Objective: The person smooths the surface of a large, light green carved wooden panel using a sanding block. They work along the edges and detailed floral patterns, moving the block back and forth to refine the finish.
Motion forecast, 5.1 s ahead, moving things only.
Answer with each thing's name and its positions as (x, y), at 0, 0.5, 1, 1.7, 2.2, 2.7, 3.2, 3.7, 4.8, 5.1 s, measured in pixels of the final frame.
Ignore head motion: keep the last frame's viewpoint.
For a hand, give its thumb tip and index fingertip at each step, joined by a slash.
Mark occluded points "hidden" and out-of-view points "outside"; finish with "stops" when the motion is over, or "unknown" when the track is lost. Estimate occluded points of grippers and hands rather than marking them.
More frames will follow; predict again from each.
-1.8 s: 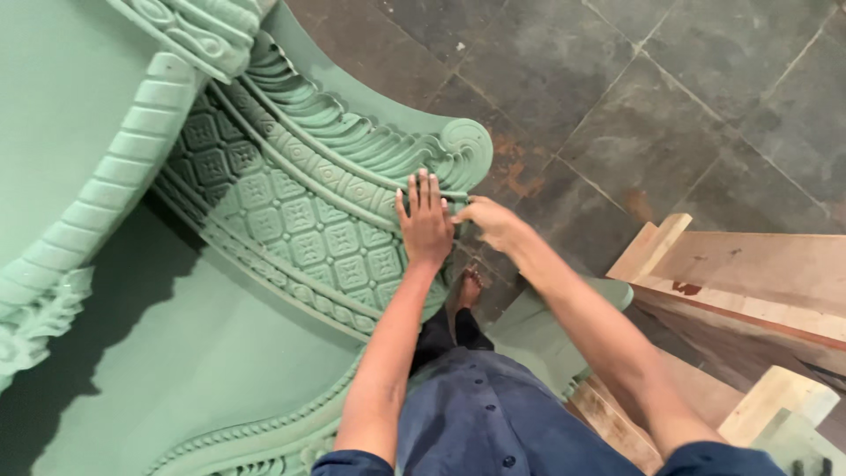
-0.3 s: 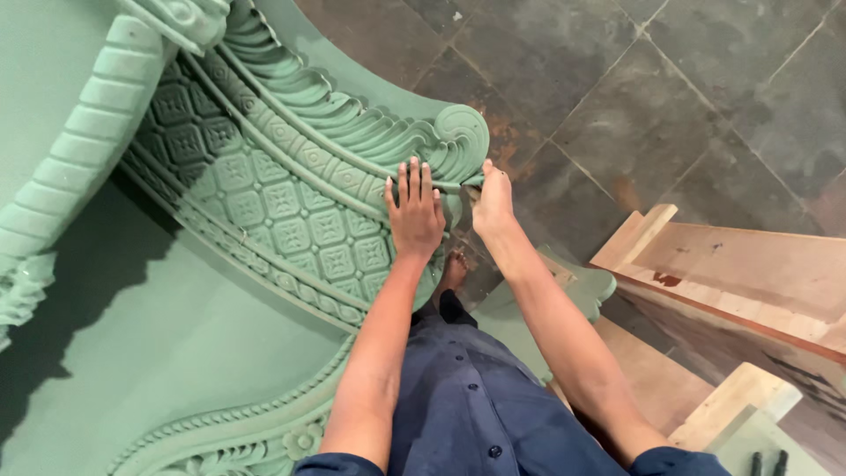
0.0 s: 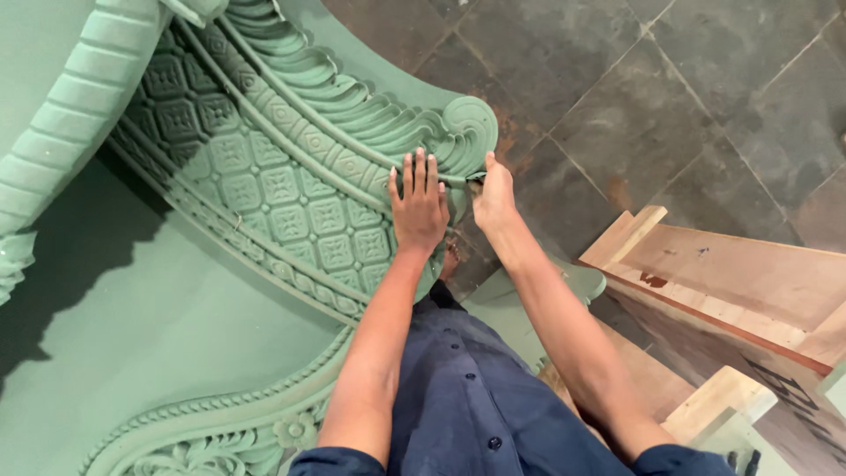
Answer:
green sanding block: (476, 178) (474, 181) (505, 189) (471, 191) (477, 197) (472, 193) (486, 202) (483, 177) (487, 171) (484, 167)
right hand: (491, 151)/(474, 153) (478, 158)/(474, 159) (512, 195)/(512, 176) (468, 191)/(458, 184) (473, 203)/(458, 195) (472, 203)/(459, 193) (497, 205)/(485, 202) (495, 161)/(495, 157) (513, 146)/(474, 141) (509, 141)/(489, 130)

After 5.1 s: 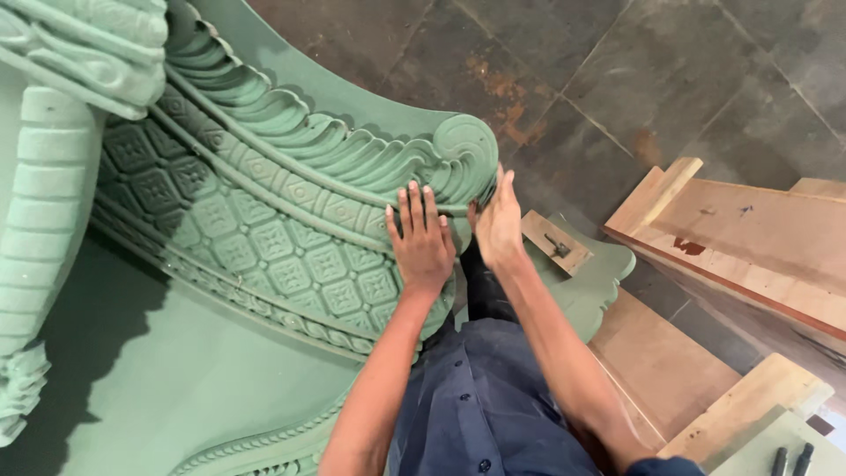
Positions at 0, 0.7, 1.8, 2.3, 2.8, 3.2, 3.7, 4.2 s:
green sanding block: (486, 196) (496, 135) (480, 113) (501, 129) (450, 112) (443, 111) (446, 116) hidden
left hand: (443, 221)/(427, 191) (442, 217)/(427, 187) (457, 201)/(442, 166) (475, 134)/(448, 103) (440, 136)/(405, 118) (439, 144)/(404, 131) stops
right hand: (511, 167)/(487, 150) (511, 161)/(500, 138) (506, 137)/(482, 116) (502, 109)/(472, 108) (481, 118)/(461, 109) (463, 105)/(442, 110) (425, 114)/(418, 101) (369, 84)/(373, 81)

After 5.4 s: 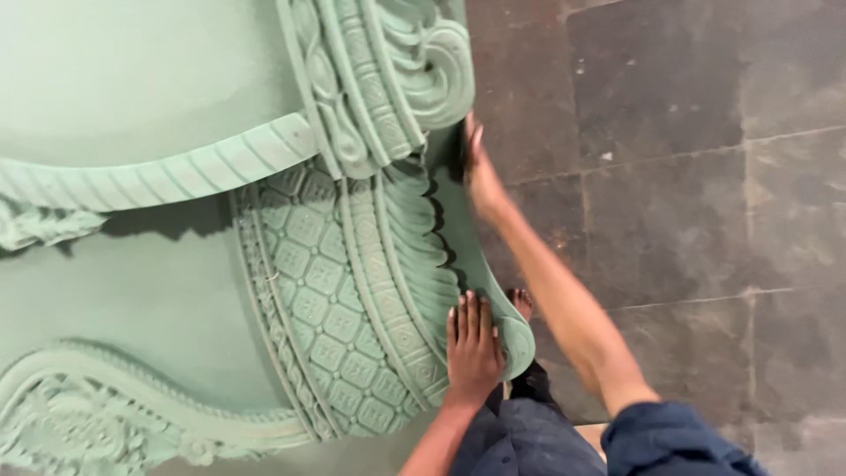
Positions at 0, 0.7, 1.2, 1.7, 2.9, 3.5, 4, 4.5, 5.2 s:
green sanding block: (463, 145) (492, 236) (512, 300) (534, 332) (476, 392) (494, 412) (510, 429) outside (561, 462)
left hand: (493, 329)/(480, 298) (492, 326)/(477, 297) (493, 330)/(478, 299) (494, 327)/(483, 297) (441, 391)/(447, 362) (445, 392)/(449, 364) (426, 398)/(423, 363) (443, 428)/(450, 397) (406, 451)/(399, 424)
right hand: (483, 123)/(466, 101) (476, 208)/(478, 182) (517, 316)/(505, 288) (541, 357)/(546, 317) (503, 396)/(481, 356) (499, 352)/(482, 337) (507, 415)/(499, 403) outside (458, 391)/(438, 368)

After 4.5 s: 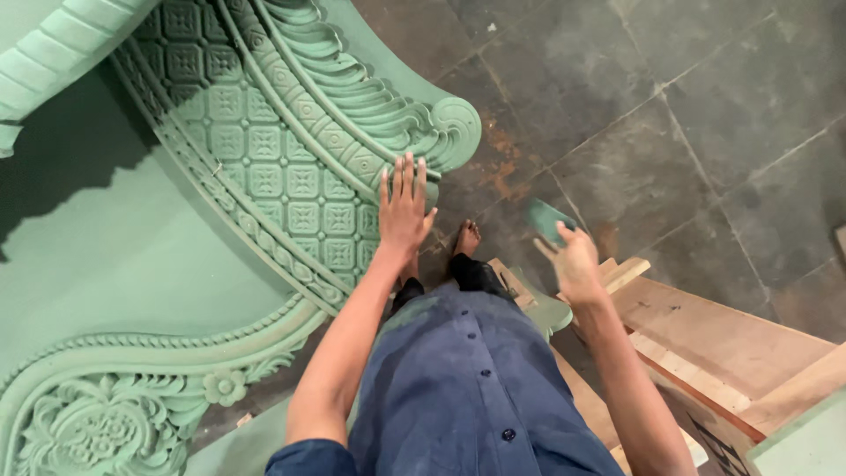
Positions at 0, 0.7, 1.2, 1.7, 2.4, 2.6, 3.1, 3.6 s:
green sanding block: (550, 222) (541, 183) (534, 155) (392, 63) hidden hidden hidden hidden
left hand: (433, 219)/(421, 173) (411, 253)/(391, 226) (407, 238)/(382, 217) (405, 205)/(369, 182) outside outside outside outside
right hand: (560, 221)/(549, 216) (427, 170)/(404, 172) (545, 143)/(530, 136) (393, 62)/(392, 54) outside outside outside outside

